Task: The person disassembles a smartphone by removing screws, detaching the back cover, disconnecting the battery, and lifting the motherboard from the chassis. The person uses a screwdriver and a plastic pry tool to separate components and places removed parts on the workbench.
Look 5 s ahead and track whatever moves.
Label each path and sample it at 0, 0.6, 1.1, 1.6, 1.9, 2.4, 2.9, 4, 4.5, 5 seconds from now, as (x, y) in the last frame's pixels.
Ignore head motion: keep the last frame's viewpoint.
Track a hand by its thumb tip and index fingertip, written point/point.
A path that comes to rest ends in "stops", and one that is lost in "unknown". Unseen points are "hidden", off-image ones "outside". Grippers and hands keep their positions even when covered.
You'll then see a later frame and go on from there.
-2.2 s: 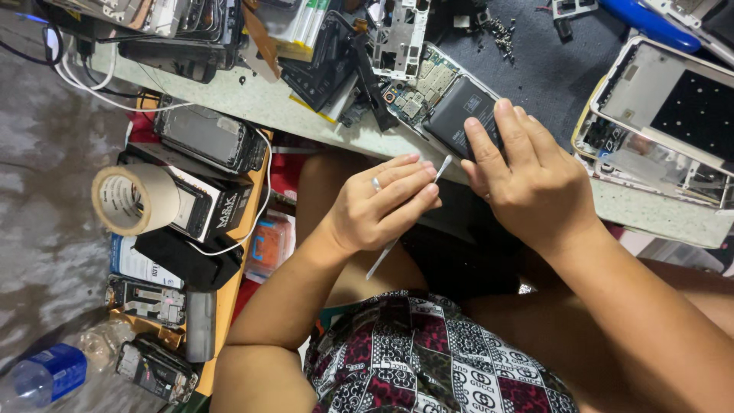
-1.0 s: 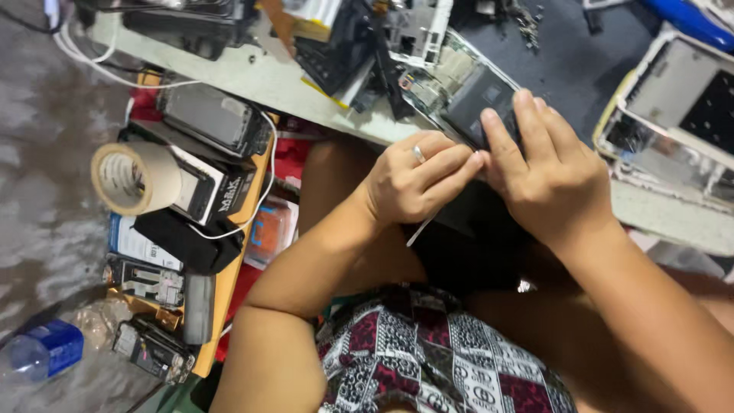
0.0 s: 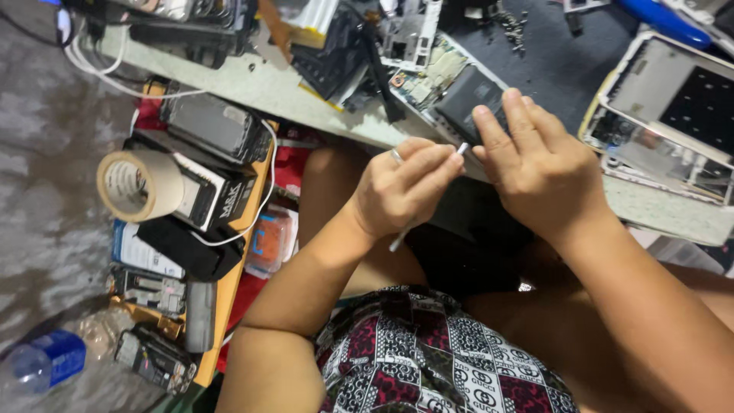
thin metal pry tool: (429, 196) (425, 131) (401, 190) (393, 157) (378, 150) (242, 121) (273, 134) outside outside (272, 89)
black phone battery: (475, 106) (477, 118) (480, 110) (532, 72) (484, 94) (304, 30) (313, 17) (472, 101) (470, 106) (488, 83)
left hand: (454, 167)/(458, 155) (463, 137)/(447, 131) (450, 169)/(446, 159) (432, 142)/(432, 127) (432, 138)/(432, 113) (281, 62)/(258, 46) (285, 45)/(277, 37) outside outside (342, 42)/(340, 28)
right hand: (481, 143)/(482, 108) (507, 132)/(506, 102) (510, 124)/(504, 90) (567, 74)/(543, 63) (518, 108)/(515, 94) (441, 160)/(443, 121) (437, 148)/(443, 99) (480, 90)/(449, 73) (477, 97)/(446, 81) (513, 69)/(478, 43)

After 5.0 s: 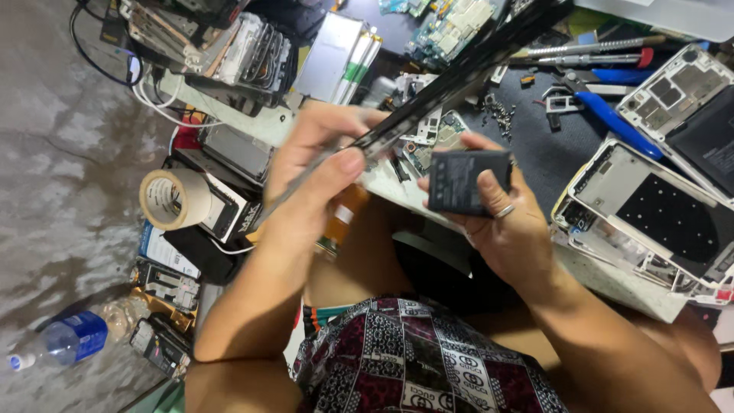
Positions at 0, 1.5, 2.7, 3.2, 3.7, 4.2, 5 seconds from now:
thin metal pry tool: (300, 181) (345, 204) (460, 202) (437, 206) (416, 209) (395, 212) (327, 97)
black phone battery: (470, 182) hidden hidden (501, 165) (498, 161) (444, 171) (338, 57)
phone screen with black frame: (442, 98) (500, 128) (578, 158) hidden hidden hidden hidden
left hand: (358, 155)/(358, 134) (391, 162)/(417, 157) (495, 244)/(489, 189) unknown
right hand: (491, 174)/(468, 140) (494, 171)/(512, 129) (532, 155)/(531, 122) (524, 150)/(507, 113) (547, 144)/(499, 117) (492, 165)/(452, 137) (488, 178)/(494, 149)

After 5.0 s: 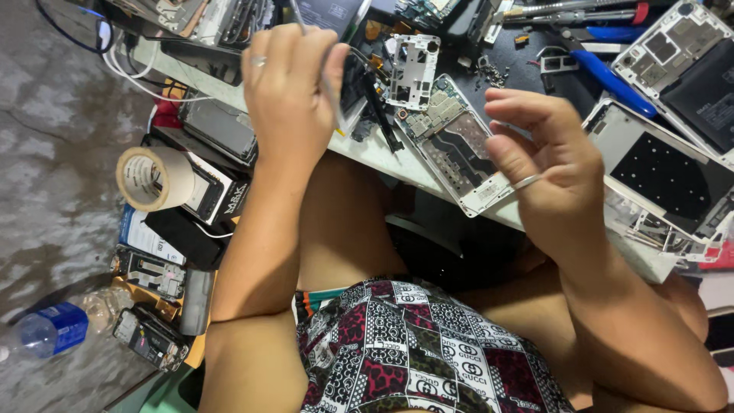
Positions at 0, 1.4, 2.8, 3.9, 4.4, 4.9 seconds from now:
thin metal pry tool: (318, 63) (327, 96) (352, 145) (394, 159) (427, 158) (432, 162)
black phone battery: (329, 16) (320, 28) stops
white phone chassis with motherboard: (459, 146) (457, 154) (456, 147) (481, 147) (470, 137) (468, 133)
white motherboard cover plate: (412, 71) (377, 80) (640, 146) stops
left hand: (342, 44)/(330, 37) (353, 73)/(337, 84) (389, 108)/(410, 90) (438, 131)/(437, 119) (456, 139)/(458, 130) (455, 137)/(463, 128)
right hand: (491, 148)/(497, 116) (463, 205)/(447, 148) (456, 188)/(455, 142) (577, 176)/(613, 117) (466, 173)/(480, 124) (468, 170)/(482, 122)

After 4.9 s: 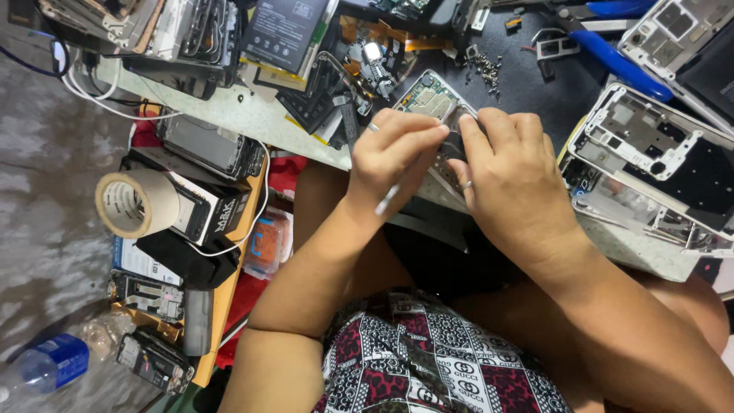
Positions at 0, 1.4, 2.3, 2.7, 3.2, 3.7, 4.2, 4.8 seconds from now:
thin metal pry tool: (413, 166) (435, 167) (433, 163) (438, 163) (435, 165) (433, 168) (416, 157) (365, 190)
left hand: (435, 137)/(442, 129) (446, 154)/(452, 130) (442, 146)/(449, 125) (448, 144)/(452, 124) (448, 150)/(452, 126) (449, 152)/(451, 125) (442, 128)/(441, 112) (388, 164)/(385, 150)
right hand: (454, 171)/(463, 119) (460, 165)/(465, 113) (458, 165)/(463, 115) (460, 165)/(464, 115) (459, 164)/(463, 117) (460, 165)/(462, 118) (455, 155)/(457, 107) (449, 150)/(459, 102)

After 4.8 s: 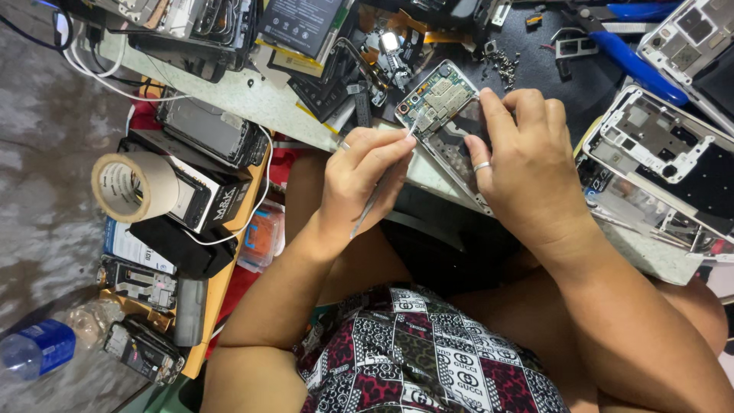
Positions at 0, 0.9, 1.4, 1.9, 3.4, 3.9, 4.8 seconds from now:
thin metal pry tool: (385, 178) (390, 194) (394, 200) (389, 194) (416, 195) (389, 188) (393, 196)
white phone chassis with motherboard: (461, 133) (465, 128) (463, 128) (463, 126) (462, 140) (461, 130) (477, 130)
left hand: (409, 154)/(411, 138) (408, 174)/(411, 165) (405, 188)/(416, 170) (408, 176)/(411, 162) (426, 183)/(432, 163) (407, 167)/(410, 157) (403, 185)/(420, 170)
right hand: (469, 143)/(484, 94) (449, 166)/(478, 103) (448, 167)/(478, 108) (454, 168)/(479, 108) (441, 184)/(484, 116) (464, 182)/(461, 120) (458, 175)/(439, 129)

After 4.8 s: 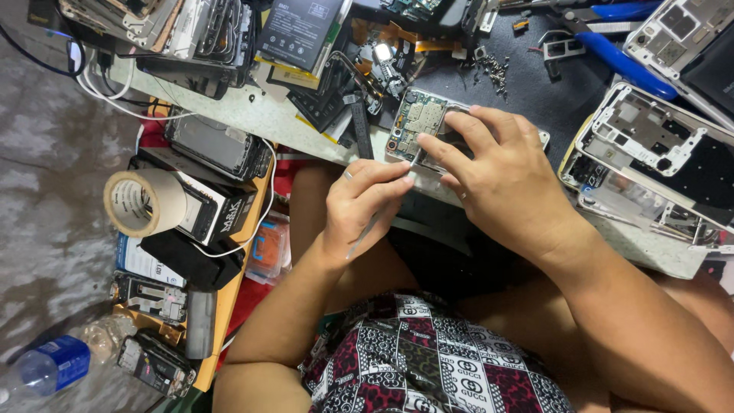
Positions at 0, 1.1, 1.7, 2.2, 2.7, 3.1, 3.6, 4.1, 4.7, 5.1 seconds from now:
thin metal pry tool: (384, 204) (384, 214) (379, 203) (379, 202) (386, 199) (379, 197) (398, 209) (358, 199) (372, 199) (359, 188)
white phone chassis with motherboard: (461, 138) (446, 142) (448, 152) stops
left hand: (395, 193)/(408, 178) (400, 190)/(411, 174) (392, 190)/(398, 176) (392, 187)/(401, 174) (398, 185)/(404, 171) (399, 179)/(402, 170) (409, 189)/(413, 175) (382, 185)/(379, 178) (386, 182)/(393, 172) (385, 174)/(384, 164)
right hand: (447, 182)/(425, 138) (443, 183)/(452, 152) (433, 168)/(451, 151) (436, 165)/(449, 152) (437, 166)/(449, 148) (437, 168)/(452, 147) (439, 168)/(450, 145) (440, 169)/(451, 148) stops

